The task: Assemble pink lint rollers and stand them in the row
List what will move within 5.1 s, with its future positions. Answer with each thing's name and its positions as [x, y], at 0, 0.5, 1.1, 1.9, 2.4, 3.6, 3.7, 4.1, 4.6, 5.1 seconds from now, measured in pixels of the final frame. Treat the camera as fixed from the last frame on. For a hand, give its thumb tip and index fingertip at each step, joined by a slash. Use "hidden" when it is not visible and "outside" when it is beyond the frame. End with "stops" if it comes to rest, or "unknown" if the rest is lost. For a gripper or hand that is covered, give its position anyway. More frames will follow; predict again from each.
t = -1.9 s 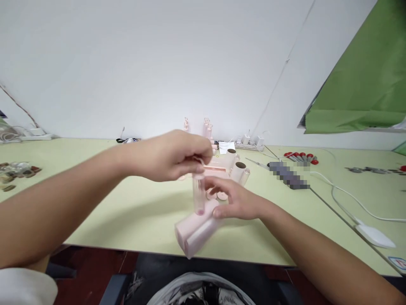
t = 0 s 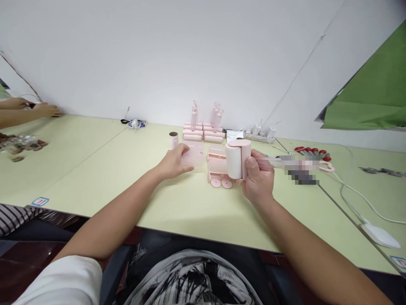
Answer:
pink lint roller head frame: [245, 159] [237, 162] [212, 166] [201, 194] [200, 196] [202, 203] [203, 201] [212, 200] [210, 198] [205, 200]
translucent roller cover: [192, 156] [194, 163] stops
white adhesive roll: [234, 161] [226, 167] [200, 163] [202, 181] [202, 184] [203, 189] [203, 187] [206, 184] [205, 179] [198, 170]
clear handle tube: [270, 162] [271, 162] [231, 178] [203, 216] [204, 219] [205, 228] [206, 225] [219, 222] stops
pink handle plug with loop: [315, 165] [301, 160] [256, 190] [205, 242] [206, 245] [207, 256] [209, 253] [228, 248] [225, 244] [224, 246]
left hand: [193, 167]/[190, 151] [193, 168]/[198, 157] [206, 162]/[209, 158] [205, 191]/[204, 186] [206, 193]/[201, 189] [205, 201]/[200, 193] [205, 200]/[200, 192] [213, 192]/[203, 190] [212, 186]/[204, 183] [206, 175]/[199, 173]
right hand: [249, 157]/[241, 149] [239, 160]/[233, 155] [214, 179]/[210, 158] [210, 188]/[215, 181] [209, 190]/[215, 182] [212, 197]/[217, 188] [213, 196]/[218, 187] [218, 188]/[221, 183] [215, 184]/[216, 177] [215, 188]/[210, 185]

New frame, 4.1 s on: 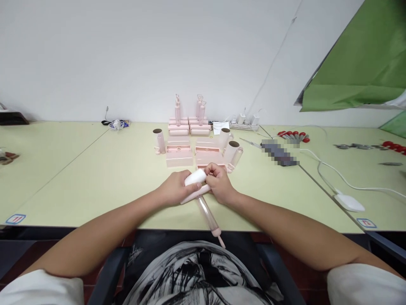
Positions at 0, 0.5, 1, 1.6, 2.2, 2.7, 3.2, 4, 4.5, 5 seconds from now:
pink lint roller head frame: [196, 193] [194, 191] [190, 194] [189, 197] stops
white adhesive roll: [195, 178] [193, 173] [186, 165] [188, 171] [195, 161] [195, 161] [197, 163] [212, 172] [204, 177] [204, 179]
round pink roll end cap: hidden hidden hidden [174, 175] [178, 158] [179, 159] [181, 160] [184, 163] hidden hidden
round pink roll end cap: hidden hidden [194, 158] [202, 167] [212, 162] [212, 163] [213, 163] [206, 162] [194, 174] [191, 175]
left hand: [201, 184]/[193, 184] [199, 179]/[193, 177] [193, 169]/[187, 168] [192, 181]/[197, 168] [184, 166]/[176, 154] [184, 167]/[178, 155] [187, 168]/[179, 158] [189, 169]/[188, 159] [194, 181]/[195, 169] [194, 183]/[195, 173]
right hand: [207, 180]/[209, 175] [203, 177]/[204, 170] [204, 181]/[199, 179] [207, 178]/[202, 165] [205, 168]/[207, 158] [206, 167]/[207, 158] [204, 166]/[206, 157] [206, 169]/[210, 153] [195, 187]/[196, 175] [196, 188]/[196, 177]

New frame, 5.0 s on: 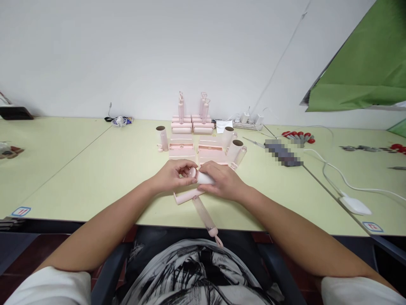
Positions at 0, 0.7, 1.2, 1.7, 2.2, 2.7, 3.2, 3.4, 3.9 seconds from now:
white adhesive roll: [207, 177] [207, 177] [207, 178] [207, 176] [209, 174] [211, 170] [211, 171] [211, 169] [208, 171]
round pink roll end cap: hidden hidden hidden hidden [159, 165] [187, 172] stops
round pink roll end cap: [193, 173] [193, 174] [193, 175] [192, 173] [157, 162] [168, 167] [179, 173] hidden hidden
left hand: [196, 181]/[197, 171] [196, 181]/[198, 171] [195, 182]/[198, 174] [197, 181]/[197, 174] [159, 167]/[158, 167] [184, 177]/[185, 176] [178, 178]/[181, 174] [185, 174]/[187, 167] [197, 176]/[197, 179]
right hand: [198, 187]/[199, 175] [199, 186]/[200, 175] [199, 186]/[200, 176] [199, 186]/[196, 171] [203, 180]/[201, 166] [204, 178]/[202, 163] [204, 178]/[203, 163] stops

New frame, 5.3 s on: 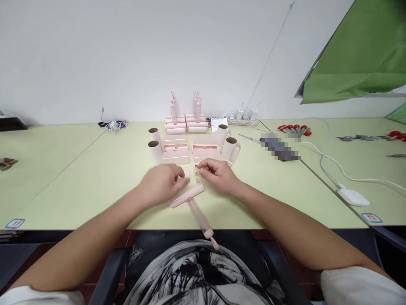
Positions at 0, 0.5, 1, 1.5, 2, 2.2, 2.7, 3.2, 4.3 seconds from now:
pink lint roller head frame: [187, 195] [184, 174] [188, 178] [188, 185] [176, 163] [177, 163] [179, 164] [180, 168] [176, 167]
clear handle tube: [199, 215] [196, 193] [206, 178] [204, 181] [196, 178] stops
pink handle plug with loop: [211, 237] [212, 210] hidden hidden hidden hidden hidden hidden hidden
left hand: [186, 178]/[181, 181] [187, 175]/[179, 184] [192, 167]/[188, 173] [195, 186]/[196, 187] [177, 163]/[172, 167] [175, 164]/[174, 165] [183, 173]/[178, 163] [188, 173]/[183, 155] [198, 188]/[198, 178]
right hand: [199, 172]/[198, 172] [201, 166]/[203, 170] [200, 186]/[192, 181] [197, 193]/[191, 186] [198, 187]/[199, 184] [198, 190]/[197, 186] [197, 190]/[197, 187] [197, 190]/[197, 186] [197, 189]/[194, 183]

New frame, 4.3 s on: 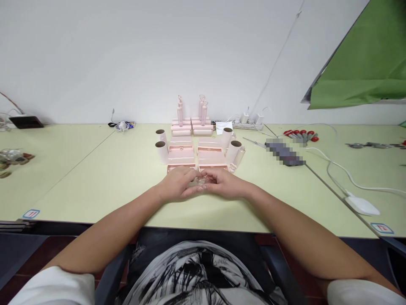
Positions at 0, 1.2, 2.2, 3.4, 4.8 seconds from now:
clear handle tube: [200, 181] hidden [174, 185] [160, 157] [163, 159]
pink handle plug with loop: hidden [207, 187] [206, 182] [201, 186] [188, 192]
left hand: [203, 188]/[202, 178] [203, 197]/[198, 194] [167, 194]/[177, 183] [162, 157]/[161, 151] [191, 194]/[187, 198]
right hand: [201, 189]/[199, 184] [197, 193]/[210, 201] [198, 186]/[213, 191] [197, 190]/[210, 193] [199, 200]/[203, 201]

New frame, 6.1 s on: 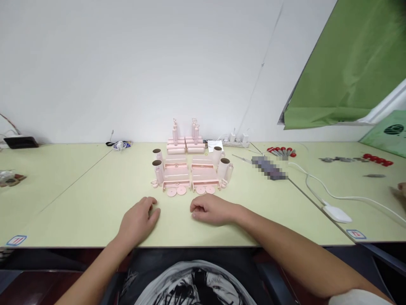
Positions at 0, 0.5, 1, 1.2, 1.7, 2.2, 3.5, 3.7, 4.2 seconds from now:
left hand: [157, 208]/[155, 206] [170, 215]/[170, 218] [173, 216]/[173, 219] [172, 216]/[172, 220] [173, 216]/[172, 220] [172, 215]/[172, 220] [178, 212]/[178, 217] [194, 187]/[192, 192] [195, 178]/[193, 182]
right hand: [196, 217]/[195, 217] [206, 214]/[204, 218] [205, 213]/[204, 217] [205, 213]/[204, 218] [205, 214]/[203, 217] [206, 214]/[203, 217] [214, 196]/[213, 202] [231, 146]/[233, 152] [227, 161]/[233, 159]

